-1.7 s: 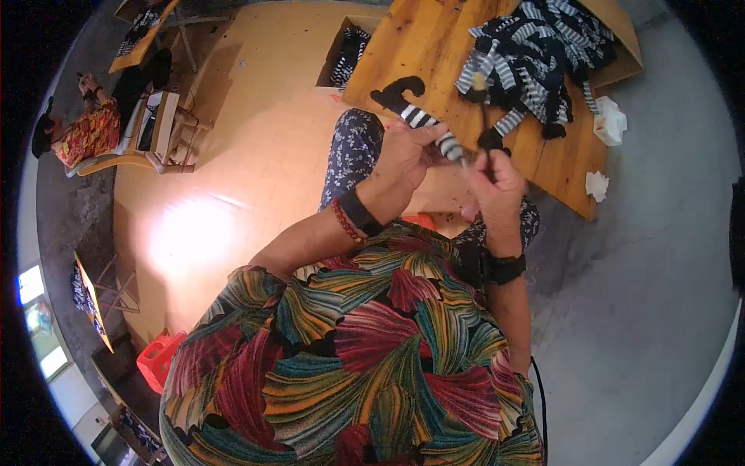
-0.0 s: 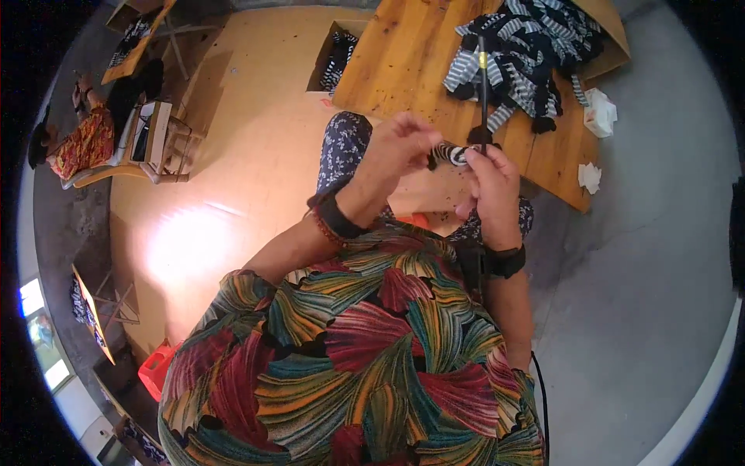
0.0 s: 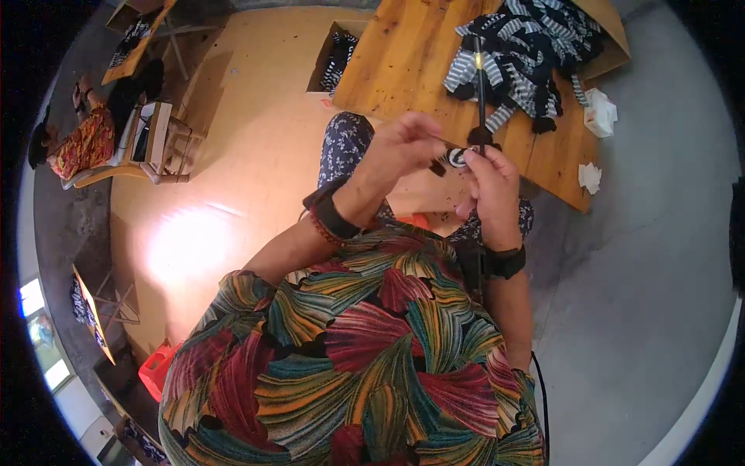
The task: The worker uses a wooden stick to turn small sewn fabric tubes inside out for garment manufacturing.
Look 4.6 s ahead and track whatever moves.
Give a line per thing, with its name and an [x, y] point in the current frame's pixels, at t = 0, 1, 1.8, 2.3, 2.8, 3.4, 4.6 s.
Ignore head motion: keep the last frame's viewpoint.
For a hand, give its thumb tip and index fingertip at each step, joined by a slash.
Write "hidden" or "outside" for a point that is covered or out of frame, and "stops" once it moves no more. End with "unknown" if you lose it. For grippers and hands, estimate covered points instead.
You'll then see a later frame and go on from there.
thin dark stick with yellow band: [481, 107] [454, 113] [456, 116] [511, 120] [468, 133] [495, 133] [452, 125]
striped fabric tube with black foot: [452, 157] [451, 162] [451, 165] [429, 186] [426, 197] [424, 187] [439, 169]
left hand: [440, 145]/[442, 137] [440, 171]/[446, 163] [440, 169]/[448, 161] [442, 173]/[451, 166] [446, 189]/[451, 186] [445, 172]/[450, 173] [417, 159]/[424, 181]
right hand: [471, 155]/[465, 163] [455, 171]/[460, 166] [454, 169]/[458, 164] [479, 171]/[479, 171] [471, 175]/[471, 179] [466, 189]/[470, 187] [448, 171]/[448, 169]

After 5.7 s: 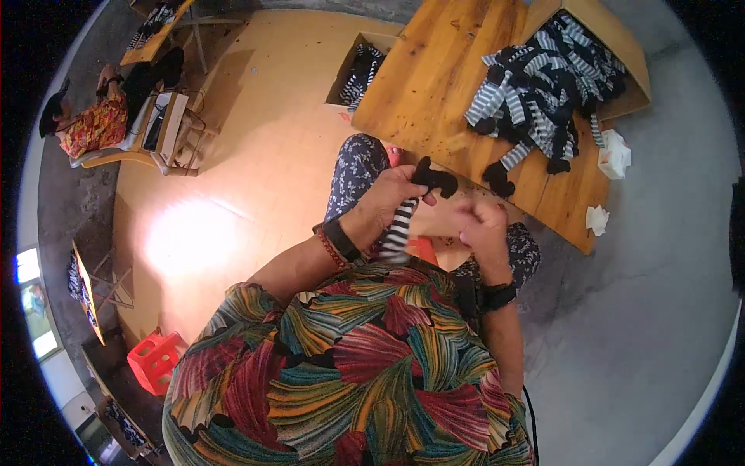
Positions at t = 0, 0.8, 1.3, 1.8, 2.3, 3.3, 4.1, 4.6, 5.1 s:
thin dark stick with yellow band: hidden [457, 148] [536, 186] [516, 182] [459, 179] [480, 162] [496, 151] [470, 165] [432, 164]
striped fabric tube with black foot: [406, 212] [398, 211] [341, 75] hidden hidden hidden hidden hidden hidden
striped fabric tube with black foot: [509, 163] [509, 163] [509, 163] [509, 163] [486, 200] [447, 173] [470, 186] [450, 207] [433, 191]
left hand: [427, 191]/[437, 180] [408, 195]/[406, 198] [330, 94]/[327, 93] [326, 139]/[327, 135] [439, 208]/[444, 180] [447, 177]/[445, 167] [448, 175]/[443, 177] [451, 205]/[452, 202] [440, 191]/[441, 187]
right hand: [448, 221]/[450, 215] [456, 183]/[454, 191] [519, 207]/[517, 211] [503, 191]/[514, 186] [471, 215]/[471, 211] [457, 197]/[455, 195] [474, 192]/[468, 192] [457, 202]/[457, 210] [451, 199]/[458, 202]

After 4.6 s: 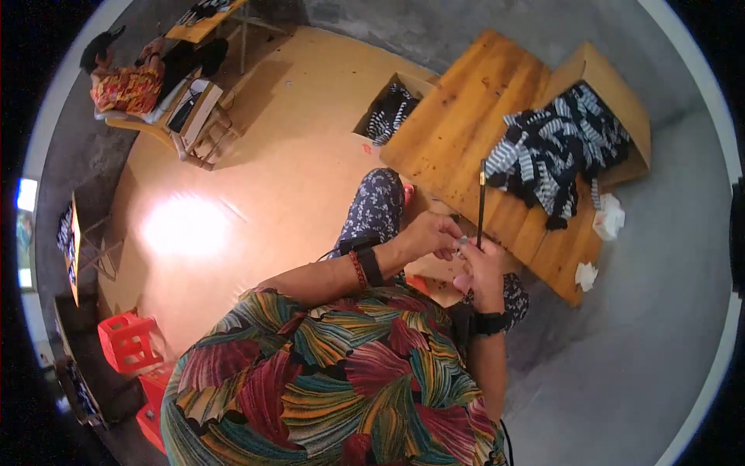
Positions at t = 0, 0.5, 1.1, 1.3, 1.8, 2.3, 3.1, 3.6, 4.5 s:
thin dark stick with yellow band: [481, 210] [446, 205] [454, 203] [457, 192] [469, 193] [476, 200] [473, 203] [471, 211] [468, 207]
striped fabric tube with black foot: [461, 242] [447, 228] [445, 228] [444, 236] [454, 231] [456, 226] [461, 240] [455, 237] [462, 243]
left hand: [459, 243]/[460, 241] [449, 232]/[449, 228] [443, 236]/[444, 238] [439, 242]/[439, 241] [452, 222]/[453, 222] [453, 235]/[455, 236] [453, 242]/[452, 242] [440, 237]/[441, 235] [453, 234]/[456, 235]
right hand: [464, 242]/[463, 249] [458, 239]/[464, 243] [457, 237]/[462, 242] [453, 232]/[451, 237] [463, 230]/[458, 227] [456, 237]/[459, 234] [463, 242]/[463, 232] [456, 244]/[450, 247] [464, 246]/[467, 248]

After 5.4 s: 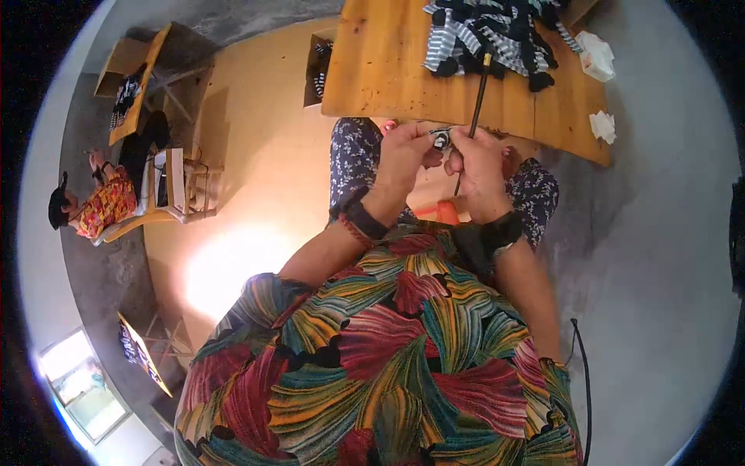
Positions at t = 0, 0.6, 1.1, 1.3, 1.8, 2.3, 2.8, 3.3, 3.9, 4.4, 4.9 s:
thin dark stick with yellow band: [477, 111] [472, 108] [445, 101] [474, 99] [473, 113] [468, 104] [457, 129] [444, 142] [440, 146] [432, 148] [426, 139]
striped fabric tube with black foot: [440, 140] [440, 140] [444, 154] [448, 157] [441, 164] [430, 145] [405, 124] [397, 118] [393, 117] [392, 116] [383, 100]
left hand: [436, 136]/[440, 139] [432, 127]/[435, 125] [437, 137]/[441, 134] [445, 146]/[448, 144] [437, 142]/[439, 136] [433, 125]/[442, 110] [375, 86]/[390, 91] [374, 82]/[385, 84] [377, 82]/[388, 89] [376, 79]/[386, 95] [365, 75]/[385, 71]
right hand: [456, 130]/[454, 136] [454, 135]/[449, 122] [460, 143]/[458, 124] [460, 141]/[464, 123] [452, 140]/[453, 126] [445, 127]/[449, 115] [473, 155]/[472, 164] [466, 166]/[468, 174] [462, 174]/[460, 182] [443, 167]/[441, 178] [438, 157]/[433, 175]

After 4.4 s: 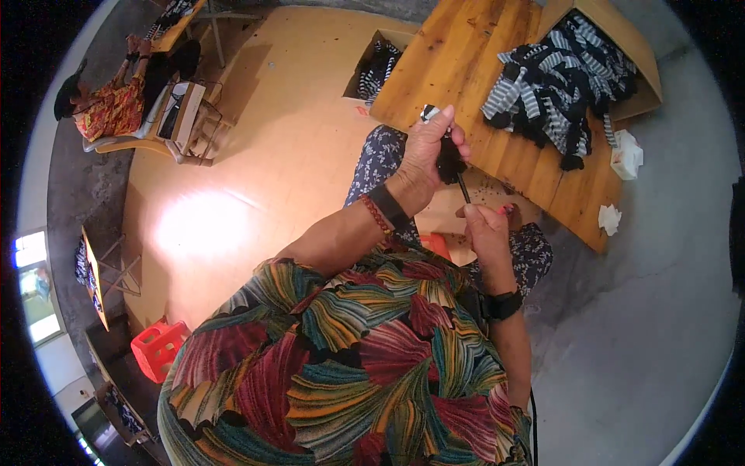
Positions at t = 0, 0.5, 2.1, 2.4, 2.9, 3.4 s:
thin dark stick with yellow band: [463, 189] [465, 180] [464, 143] [454, 146] [505, 145] [486, 190]
striped fabric tube with black foot: [446, 147] [448, 131] [463, 187] [471, 185] [477, 184] [451, 158]
left hand: [447, 107]/[448, 125] [445, 101]/[460, 105] [469, 132]/[480, 152] [473, 141]/[489, 157] [463, 131]/[481, 144] [442, 110]/[457, 120]
right hand: [468, 209]/[461, 218] [470, 201]/[458, 214] [483, 173]/[485, 162] [486, 179]/[489, 165] [492, 185]/[489, 178] [505, 217]/[508, 233]

